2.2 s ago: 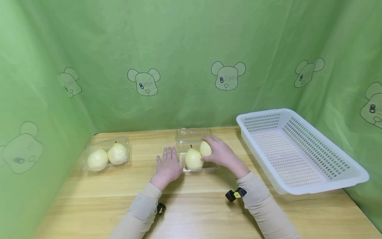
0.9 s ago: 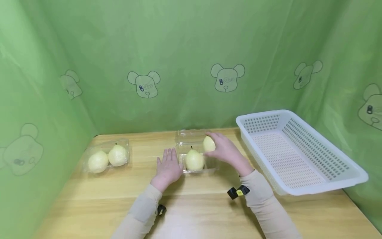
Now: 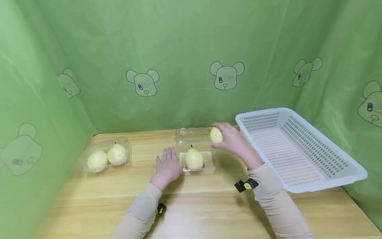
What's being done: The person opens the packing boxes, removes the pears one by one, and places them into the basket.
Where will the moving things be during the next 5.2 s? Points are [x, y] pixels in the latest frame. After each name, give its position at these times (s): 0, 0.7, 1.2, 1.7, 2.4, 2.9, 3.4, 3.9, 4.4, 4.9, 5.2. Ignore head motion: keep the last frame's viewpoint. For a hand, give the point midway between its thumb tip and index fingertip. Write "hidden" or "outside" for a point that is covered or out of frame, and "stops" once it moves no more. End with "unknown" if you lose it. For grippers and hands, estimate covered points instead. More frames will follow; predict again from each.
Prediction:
pale yellow pear: [218, 135] [227, 132] [234, 132] [240, 131] [251, 127] [257, 127] [259, 128] [260, 129] [261, 130] [259, 132] [259, 133]
right hand: [221, 134] [230, 130] [236, 131] [242, 130] [252, 126] [259, 125] [261, 125] [262, 126] [263, 127] [261, 130] [261, 131]

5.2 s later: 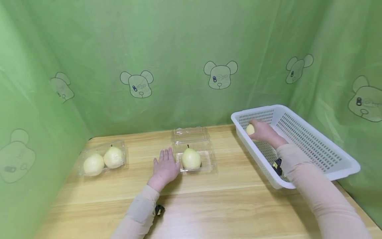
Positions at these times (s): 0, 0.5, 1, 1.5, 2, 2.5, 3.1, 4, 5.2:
right hand: [256, 128] [254, 130] [253, 130] [253, 130] [256, 129] [258, 127] [260, 121] [271, 112] [259, 113]

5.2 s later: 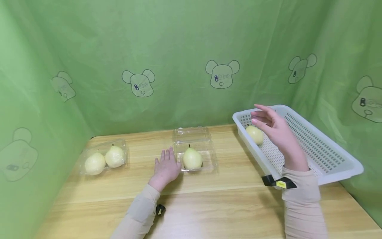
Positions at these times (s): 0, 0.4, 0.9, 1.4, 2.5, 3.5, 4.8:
right hand: [261, 113] [248, 115] [229, 123] [212, 135] [196, 155] stops

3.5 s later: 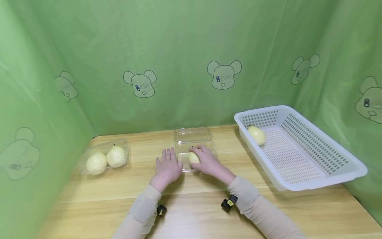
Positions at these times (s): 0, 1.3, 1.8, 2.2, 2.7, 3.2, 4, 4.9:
pale yellow pear: [197, 159] [197, 158] [197, 156] [198, 153] [203, 148] [210, 140] [221, 133] [229, 128]
right hand: [199, 156] [199, 156] [199, 153] [201, 150] [205, 145] [213, 138] [224, 130] [233, 125]

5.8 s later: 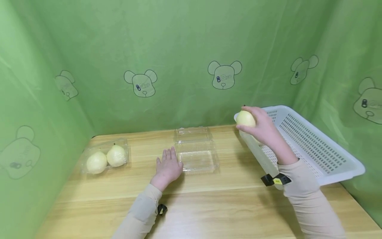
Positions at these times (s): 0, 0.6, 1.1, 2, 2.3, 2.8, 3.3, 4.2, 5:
pale yellow pear: [246, 120] [249, 119] [255, 118] [265, 119] [266, 120] [267, 122] [269, 125] [272, 128] [273, 129]
right hand: [248, 117] [251, 116] [257, 115] [266, 116] [268, 116] [270, 117] [272, 121] [275, 125] [276, 126]

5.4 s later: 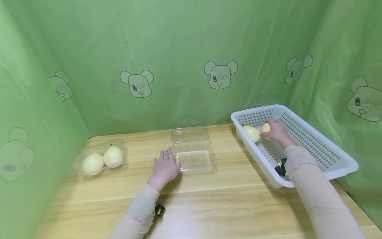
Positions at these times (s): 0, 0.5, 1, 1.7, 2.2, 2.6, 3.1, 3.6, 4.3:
right hand: [272, 127] [271, 130] [269, 129] [269, 129] [270, 128] [272, 126] [276, 124] stops

